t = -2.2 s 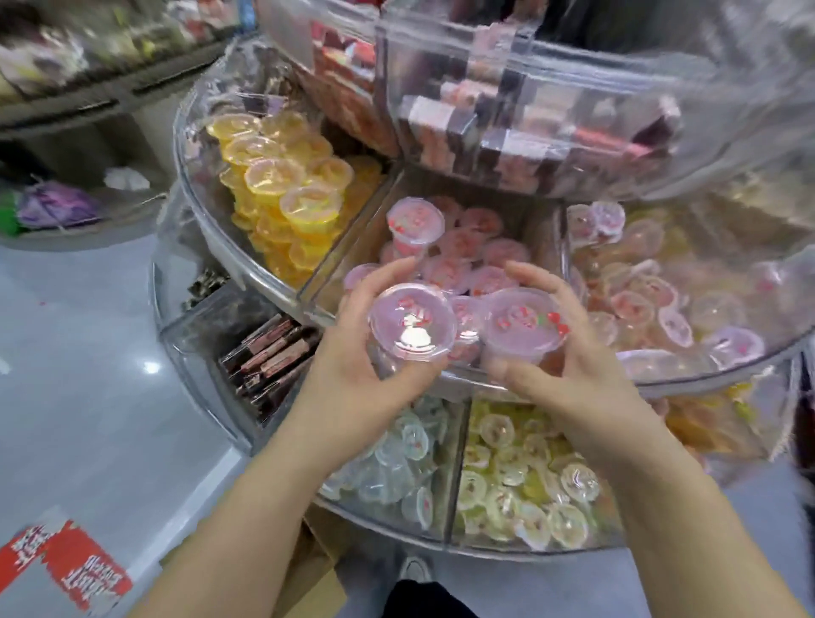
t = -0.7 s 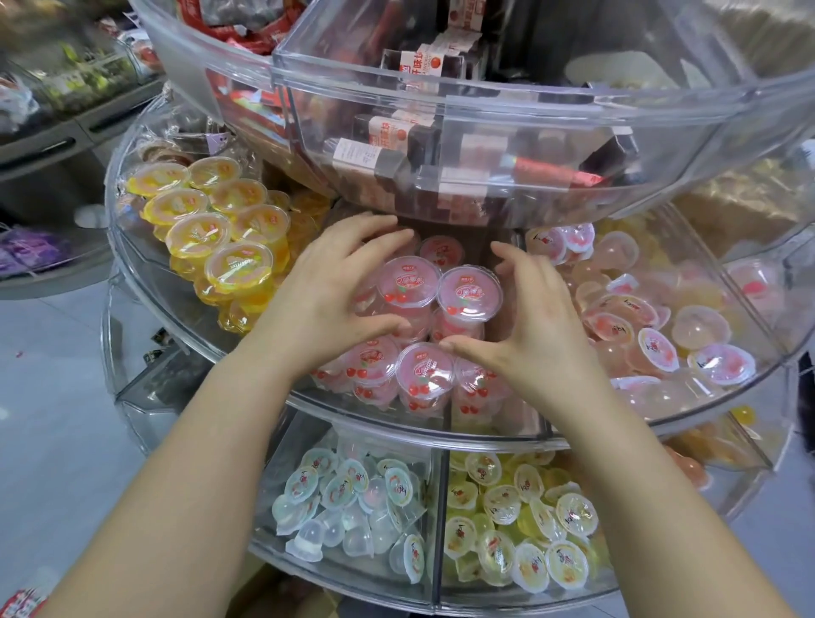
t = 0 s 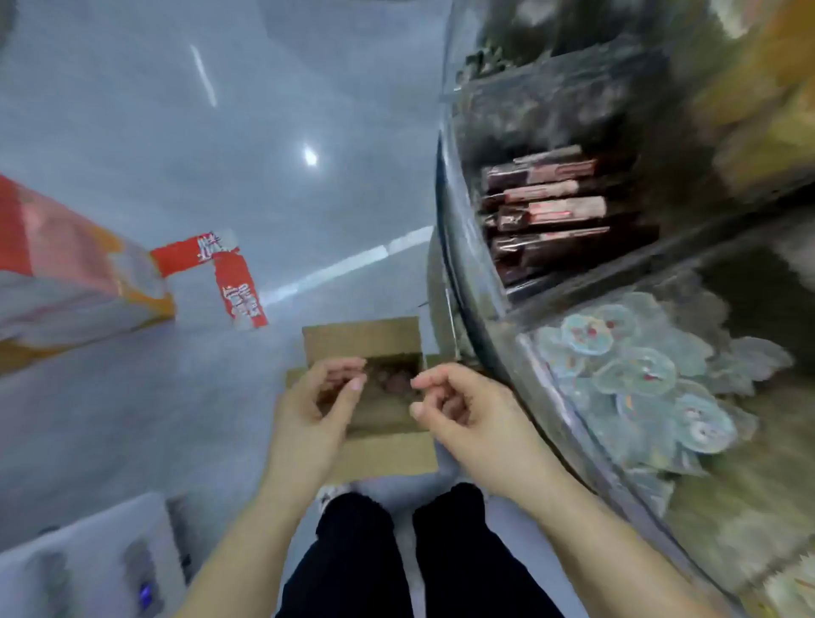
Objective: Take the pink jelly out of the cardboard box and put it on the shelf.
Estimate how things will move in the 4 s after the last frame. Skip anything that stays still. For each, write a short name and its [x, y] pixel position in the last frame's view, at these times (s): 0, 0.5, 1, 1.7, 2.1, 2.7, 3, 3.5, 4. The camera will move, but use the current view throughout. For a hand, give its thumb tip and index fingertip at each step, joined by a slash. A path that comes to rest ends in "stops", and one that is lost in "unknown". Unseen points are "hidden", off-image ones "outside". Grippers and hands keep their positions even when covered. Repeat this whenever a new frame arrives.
pink jelly cup: hidden hidden hidden [332, 325] hidden outside outside outside outside
pink jelly cup: hidden [391, 383] [403, 386] [443, 349] hidden outside outside outside outside
left hand: [362, 381]/[374, 369] [365, 396]/[360, 391] [380, 372]/[378, 381] [374, 361]/[352, 301] outside outside outside outside [570, 253]/[616, 218]
right hand: [410, 409]/[407, 400] [384, 394]/[397, 370] [399, 396]/[405, 379] [399, 379]/[426, 315] unknown

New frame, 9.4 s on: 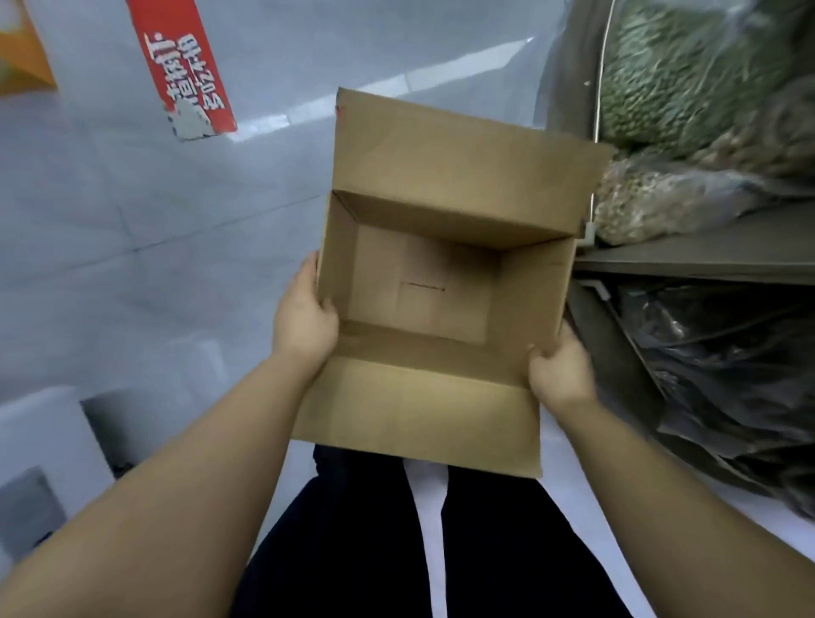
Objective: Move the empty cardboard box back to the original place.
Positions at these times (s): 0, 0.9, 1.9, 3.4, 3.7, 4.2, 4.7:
open brown cardboard box: [442, 288] hidden hidden hidden hidden hidden outside

